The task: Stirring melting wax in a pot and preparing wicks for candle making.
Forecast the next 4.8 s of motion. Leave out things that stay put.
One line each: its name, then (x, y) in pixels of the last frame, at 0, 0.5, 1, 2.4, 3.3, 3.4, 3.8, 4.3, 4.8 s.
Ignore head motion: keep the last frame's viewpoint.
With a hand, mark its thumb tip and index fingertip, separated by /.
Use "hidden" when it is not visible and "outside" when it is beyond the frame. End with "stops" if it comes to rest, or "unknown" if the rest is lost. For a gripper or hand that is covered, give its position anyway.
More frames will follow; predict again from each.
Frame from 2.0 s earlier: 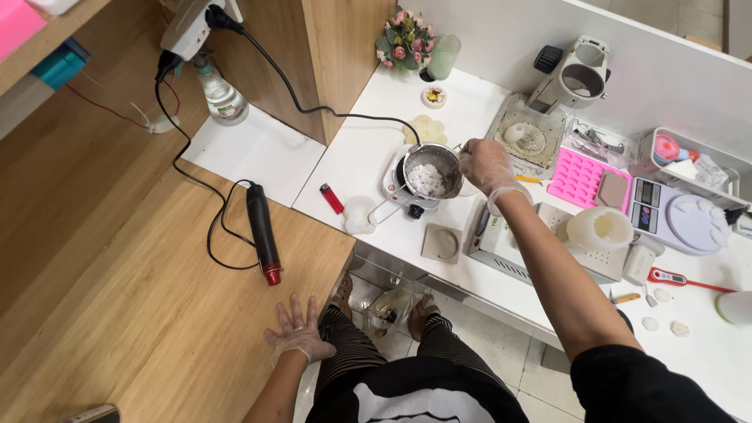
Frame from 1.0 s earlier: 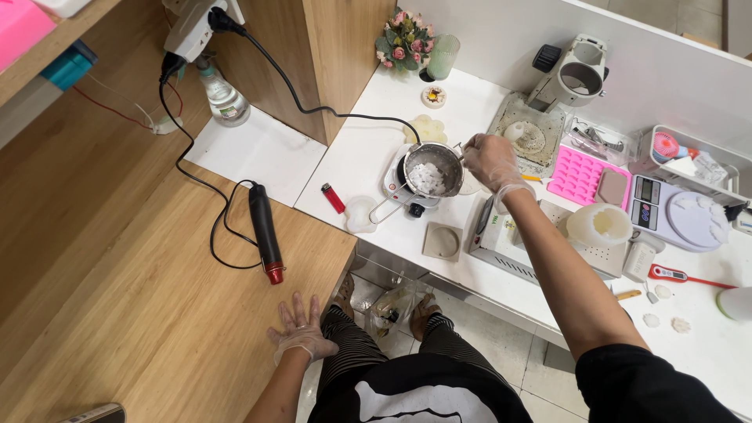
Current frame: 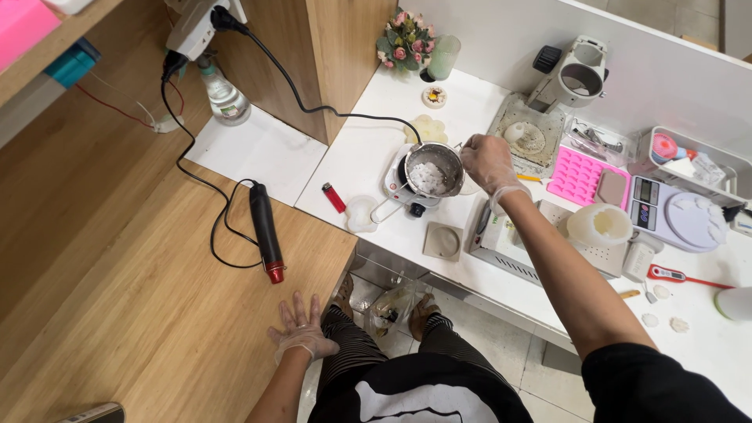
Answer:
small metal spoon: (452, 168) (450, 166) (438, 174) (435, 177) (437, 172) (437, 171) (435, 173) (440, 182) (441, 177)
steel melting pot with handle: (432, 170) (432, 170) (432, 170) (421, 183) stops
left hand: (329, 351)/(314, 295) (335, 342)/(309, 294) (338, 337)/(310, 288) (417, 203)/(398, 210) (416, 200)/(397, 210) (416, 200)/(397, 208) (416, 201)/(397, 209) (416, 203)/(396, 209) (414, 205)/(395, 215)
right hand: (470, 152)/(468, 152) (468, 161)/(462, 162) (447, 177)/(446, 178) (442, 162)/(443, 172) (438, 159)/(444, 169) (438, 161)/(446, 171) (443, 165)/(447, 170) (448, 174)/(446, 180) (451, 165)/(446, 178)

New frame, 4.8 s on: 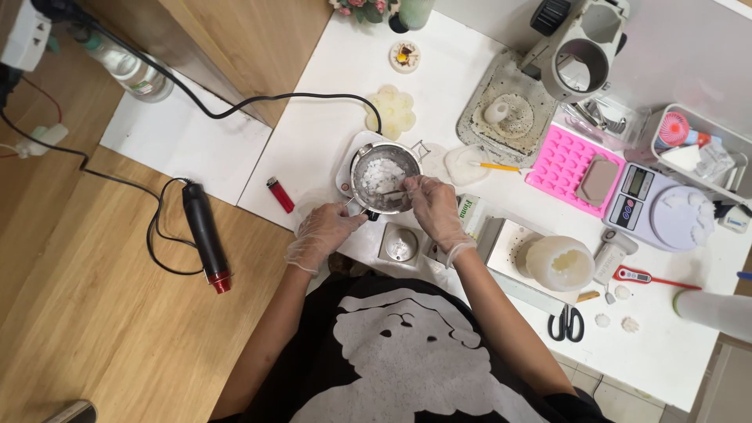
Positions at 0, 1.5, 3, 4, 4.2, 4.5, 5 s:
small metal spoon: (396, 192) (411, 179) (402, 185) (397, 177) (390, 197) (400, 181) (399, 183)
right hand: (408, 180)/(404, 190) (420, 173)/(414, 178) (430, 176)/(418, 183) (405, 186)/(401, 184) (395, 209)/(390, 205) (412, 186)/(408, 183) (428, 180)/(417, 182)

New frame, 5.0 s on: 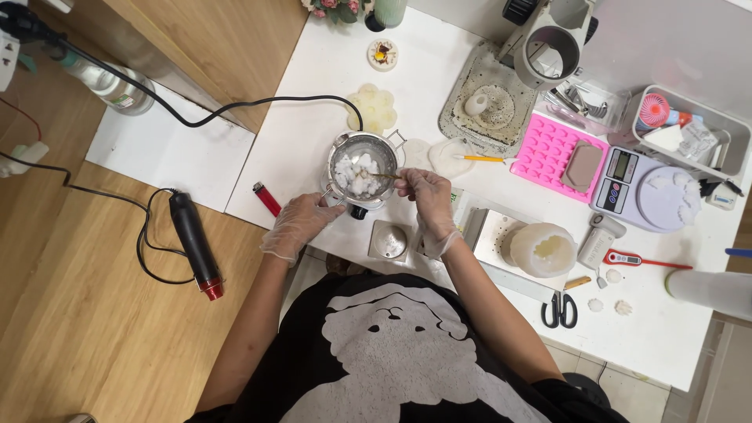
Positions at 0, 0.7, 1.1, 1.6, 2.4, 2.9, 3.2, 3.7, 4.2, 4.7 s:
small metal spoon: (382, 175) (384, 170) (381, 184) (383, 183) (359, 171) (374, 173) (359, 173) stops
right hand: (410, 170)/(400, 174) (402, 163)/(393, 166) (391, 187)/(388, 184) (402, 173)/(393, 178) (371, 191)/(365, 183) (384, 170)/(383, 170) (376, 174)/(375, 174) (368, 174)/(364, 175) (373, 163)/(372, 170) (372, 162)/(370, 168)

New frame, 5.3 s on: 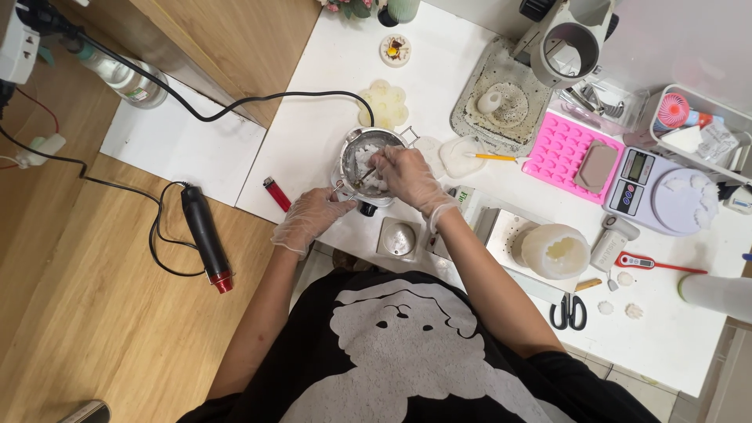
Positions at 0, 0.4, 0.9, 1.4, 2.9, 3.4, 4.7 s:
small metal spoon: (369, 173) (374, 176) (375, 179) (381, 183) (391, 170) (390, 164) (373, 150)
left hand: (355, 207)/(335, 211) (355, 207)/(336, 210) (355, 207)/(336, 208) (356, 207)/(337, 207) (355, 206)/(337, 204) (356, 204)/(337, 194) (356, 208)/(338, 204)
right hand: (375, 159)/(373, 166) (376, 168)/(375, 172) (382, 179)/(376, 174) (381, 180)/(383, 179) (398, 163)/(403, 166) (403, 160)/(396, 154) (378, 136)/(375, 144)

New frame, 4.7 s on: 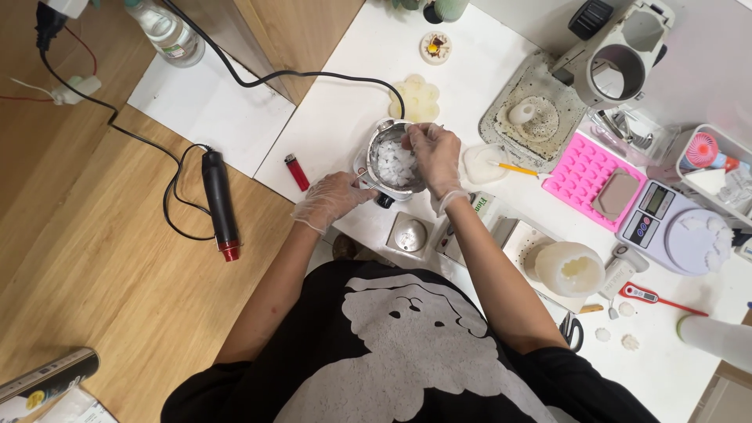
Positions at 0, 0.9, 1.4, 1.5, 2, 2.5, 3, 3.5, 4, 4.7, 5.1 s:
small metal spoon: (404, 142) (408, 146) (401, 147) (393, 143) (396, 146) (390, 155) (391, 159) (418, 160) (411, 156) (409, 142) (423, 148)
left hand: (378, 198)/(359, 192) (379, 197)/(359, 193) (379, 197)/(359, 192) (380, 197)/(360, 194) (379, 197)/(357, 195) (379, 197)/(360, 191) (378, 197)/(358, 194) (379, 198)/(360, 201) (381, 194)/(361, 207) (377, 194)/(358, 194) (378, 194)/(356, 200)
right hand: (412, 129)/(407, 136) (414, 143)/(414, 141) (409, 147)/(403, 149) (410, 139)/(403, 143) (410, 141)/(404, 144) (403, 140)/(399, 148) (407, 147)/(400, 154) (430, 164)/(429, 164) (441, 151)/(429, 153) (432, 150)/(426, 144) (436, 152)/(433, 151)

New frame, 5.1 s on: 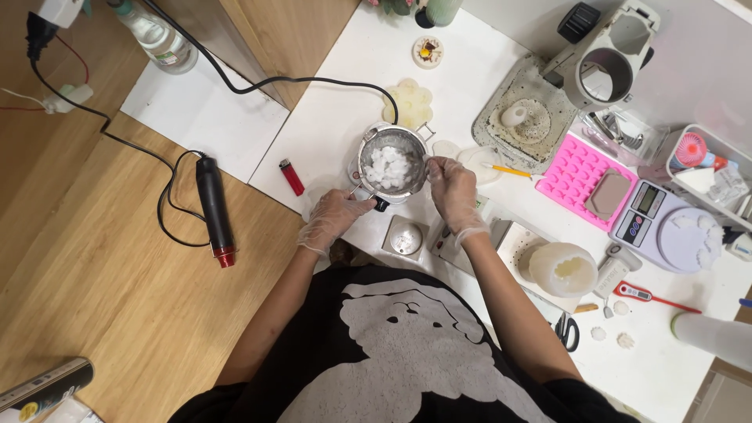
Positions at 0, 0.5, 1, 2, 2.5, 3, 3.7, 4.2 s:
small metal spoon: (418, 160) (407, 163) (401, 170) (403, 160) (400, 156) (412, 161) (409, 178) (413, 172)
steel melting pot with handle: (392, 161) (393, 163) (392, 164) (393, 167) (393, 165) (389, 167) (392, 178) (393, 177)
right hand: (432, 163)/(429, 163) (430, 164)/(421, 161) (411, 171)/(410, 170) (418, 166)/(415, 164) (412, 161)/(409, 159) (429, 165)/(425, 163) (419, 176)/(419, 176) (427, 167)/(426, 171)

